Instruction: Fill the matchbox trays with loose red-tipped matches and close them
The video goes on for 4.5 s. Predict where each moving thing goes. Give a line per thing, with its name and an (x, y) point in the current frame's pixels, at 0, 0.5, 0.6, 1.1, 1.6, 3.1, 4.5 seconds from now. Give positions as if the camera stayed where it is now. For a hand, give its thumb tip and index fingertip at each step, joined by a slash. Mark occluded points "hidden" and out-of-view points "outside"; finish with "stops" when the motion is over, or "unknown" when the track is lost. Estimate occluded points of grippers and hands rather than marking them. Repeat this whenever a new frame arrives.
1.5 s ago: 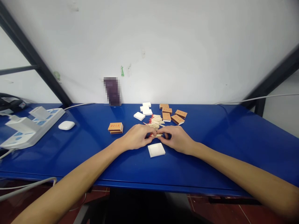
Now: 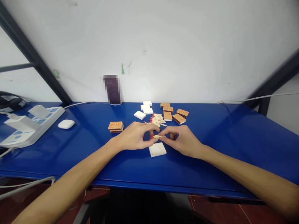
small bunch of red-tipped matches: (157, 137) (157, 145) (157, 146) (158, 145) (157, 147) (157, 145) (159, 150)
left hand: (156, 140)/(160, 132) (150, 135)/(149, 138) (154, 145)/(150, 143) (154, 158)/(149, 146) (154, 158)/(150, 146) (154, 153)/(152, 143) (157, 143)/(153, 141)
right hand: (160, 137)/(159, 138) (163, 145)/(159, 147) (163, 146)/(160, 147) (162, 146)/(159, 147) (161, 147)/(158, 148) (162, 149)/(157, 152) (167, 131)/(163, 132)

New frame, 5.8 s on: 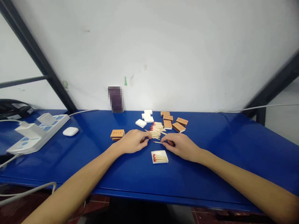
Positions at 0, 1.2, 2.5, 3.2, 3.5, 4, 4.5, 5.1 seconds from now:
left hand: (148, 140)/(151, 140) (148, 141)/(152, 139) (149, 140)/(151, 140) (146, 141)/(150, 141) (144, 141)/(150, 142) (148, 142)/(151, 142) (150, 147)/(151, 143) (148, 143)/(151, 143)
right hand: (164, 143)/(162, 145) (164, 144)/(162, 145) (164, 145)/(156, 143) (165, 144)/(157, 141) (164, 144)/(158, 144) (162, 145)/(160, 146) (162, 144)/(161, 145) (161, 144)/(165, 145)

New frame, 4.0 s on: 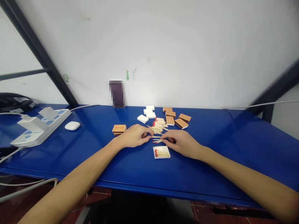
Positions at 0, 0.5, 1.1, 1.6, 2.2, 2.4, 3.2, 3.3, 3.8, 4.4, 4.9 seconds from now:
left hand: (149, 137)/(153, 138) (152, 142)/(153, 139) (150, 138)/(152, 139) (150, 139)/(155, 141) (146, 129)/(148, 128) (147, 132)/(149, 131) (148, 133)/(149, 133) (148, 133)/(149, 133) (149, 135)/(148, 136) (149, 135)/(150, 133) (147, 136)/(152, 134)
right hand: (163, 141)/(161, 141) (163, 140)/(163, 141) (162, 140)/(166, 141) (163, 139)/(161, 138) (165, 137)/(160, 136) stops

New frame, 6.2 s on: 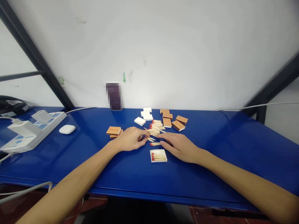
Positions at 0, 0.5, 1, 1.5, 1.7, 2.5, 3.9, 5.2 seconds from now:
left hand: (146, 139)/(149, 139) (142, 139)/(148, 137) (148, 138)/(147, 139) (144, 135)/(148, 135) (141, 135)/(145, 135) (140, 138)/(143, 139) (145, 139)/(150, 137) (147, 142)/(149, 144)
right hand: (161, 142)/(155, 137) (162, 142)/(155, 138) (161, 142)/(157, 139) (162, 142)/(155, 139) (162, 143)/(155, 138) (162, 143)/(156, 138) (162, 143)/(156, 139) (165, 141)/(161, 143)

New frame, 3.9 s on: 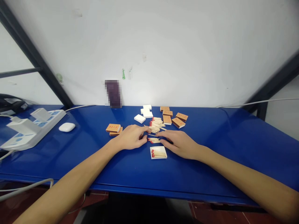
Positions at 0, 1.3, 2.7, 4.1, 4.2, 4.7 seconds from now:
left hand: (145, 136)/(150, 134) (147, 139)/(148, 141) (155, 144)/(152, 140) stops
right hand: (162, 140)/(155, 136) (165, 138)/(161, 140) (160, 142)/(157, 139) stops

